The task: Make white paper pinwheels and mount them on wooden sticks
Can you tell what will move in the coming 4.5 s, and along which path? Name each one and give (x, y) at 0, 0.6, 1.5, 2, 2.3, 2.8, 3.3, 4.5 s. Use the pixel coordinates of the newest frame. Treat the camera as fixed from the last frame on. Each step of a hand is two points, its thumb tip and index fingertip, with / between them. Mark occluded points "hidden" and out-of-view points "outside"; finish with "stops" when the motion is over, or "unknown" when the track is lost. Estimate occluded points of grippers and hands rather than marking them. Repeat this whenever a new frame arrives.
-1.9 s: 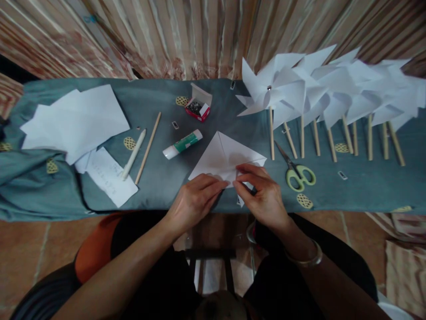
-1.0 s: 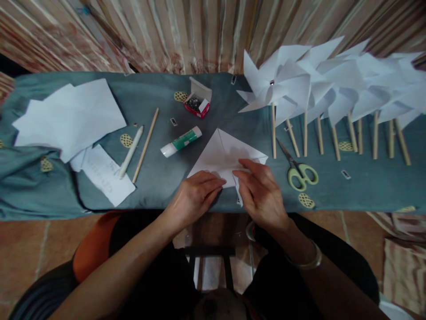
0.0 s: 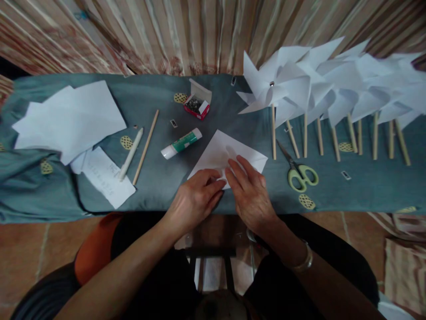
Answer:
white paper pinwheel sheet: (226, 166) (228, 166) (231, 167) (239, 175) stops
left hand: (221, 191)/(227, 184) (218, 190)/(224, 184) (237, 200)/(240, 193) (232, 207)/(233, 205) (232, 209)/(237, 203) (236, 209)/(243, 202) stops
right hand: (233, 186)/(222, 171) (256, 167)/(251, 148) (266, 176)/(258, 167) (262, 202)/(253, 191) (253, 196)/(249, 195) (246, 186)/(244, 187) (243, 185)/(242, 186) (244, 185)/(236, 182)

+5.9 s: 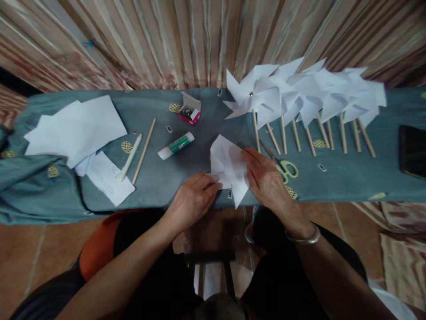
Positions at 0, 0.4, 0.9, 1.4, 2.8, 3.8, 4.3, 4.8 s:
left hand: (217, 191)/(222, 187) (213, 185)/(219, 179) (228, 199)/(231, 194) (224, 202)/(229, 198) (227, 205)/(233, 197) (227, 205)/(232, 197) (227, 205)/(232, 198) (230, 204)/(231, 199)
right hand: (250, 170)/(240, 153) (252, 177)/(243, 168) (255, 181)/(243, 172) (252, 197)/(246, 190) (234, 179)/(232, 181) (236, 181)/(226, 178) (237, 186)/(223, 177) (233, 189)/(222, 177)

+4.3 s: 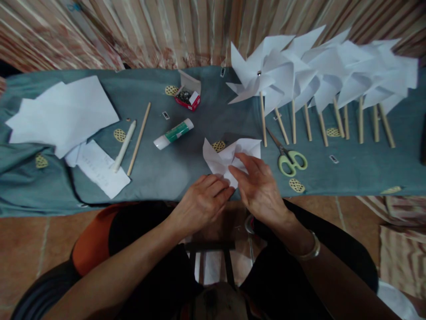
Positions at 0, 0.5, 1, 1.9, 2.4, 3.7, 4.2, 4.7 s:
left hand: (228, 199)/(234, 191) (232, 197)/(232, 193) (229, 194)/(232, 189) (230, 194)/(233, 189) (215, 185)/(216, 184) (226, 191)/(232, 183) (227, 191)/(234, 185) (228, 188)/(234, 183)
right hand: (239, 179)/(224, 168) (235, 181)/(223, 168) (254, 171)/(239, 151) (263, 162)/(260, 155) (268, 180)/(248, 175) (244, 179)/(242, 179) (242, 175)/(237, 172) (248, 171)/(232, 159)

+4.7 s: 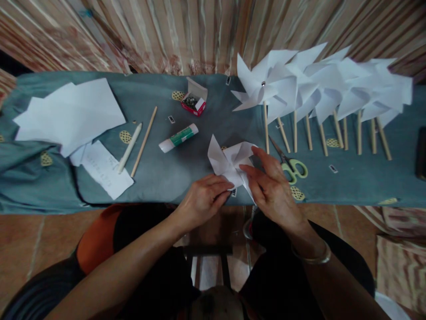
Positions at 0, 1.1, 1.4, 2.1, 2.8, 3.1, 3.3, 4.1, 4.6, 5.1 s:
right hand: (251, 178)/(235, 165) (246, 178)/(232, 168) (246, 178)/(231, 165) (243, 179)/(226, 167) (241, 178)/(225, 172) (246, 179)/(228, 170) (247, 179)/(229, 168) (248, 176)/(231, 163) (248, 180)/(232, 167) (246, 181)/(230, 168)

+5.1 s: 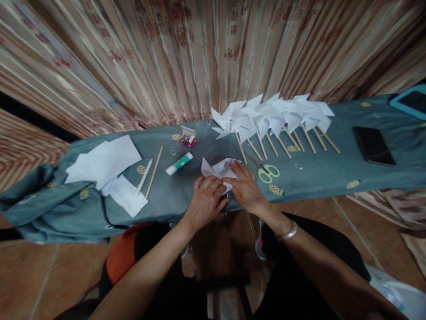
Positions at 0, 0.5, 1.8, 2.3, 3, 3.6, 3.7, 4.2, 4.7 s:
white paper pinwheel sheet: (220, 175) (218, 177) (211, 176) (204, 174) (199, 175) (201, 174) (201, 174) (201, 171) (203, 170)
left hand: (228, 199)/(227, 189) (208, 187)/(208, 177) (200, 170)/(209, 170) (208, 180)/(205, 173) (204, 179)/(202, 174) (203, 177)/(200, 171) stops
right hand: (234, 186)/(221, 180) (228, 192)/(220, 182) (220, 188)/(213, 180) (207, 200)/(206, 177) (204, 201)/(201, 180) (213, 172)/(218, 154) (213, 171)/(219, 154) (207, 171)/(210, 172) (204, 171)/(208, 174)

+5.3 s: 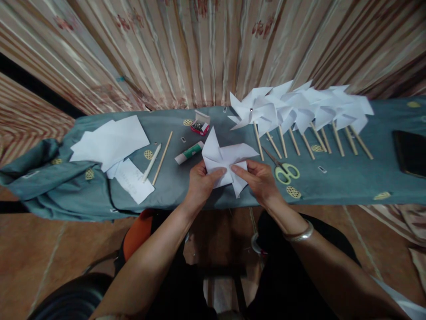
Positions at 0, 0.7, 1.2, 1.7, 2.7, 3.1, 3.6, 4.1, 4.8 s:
white paper pinwheel sheet: (228, 164) (227, 164) (226, 165) (226, 166) (225, 168) (226, 168) (229, 172) (228, 173) (227, 169)
left hand: (228, 169)/(224, 162) (228, 168)/(223, 162) (227, 168)/(223, 163) (227, 168)/(223, 162) (228, 170)/(223, 164) (227, 167)/(227, 164) (230, 178)/(228, 170) (232, 177)/(228, 169) (230, 174)/(225, 167)
right hand: (231, 167)/(233, 170) (229, 170)/(230, 171) (226, 171)/(226, 169) (226, 172)/(226, 169) (225, 175)/(225, 171) (228, 173)/(229, 172) stops

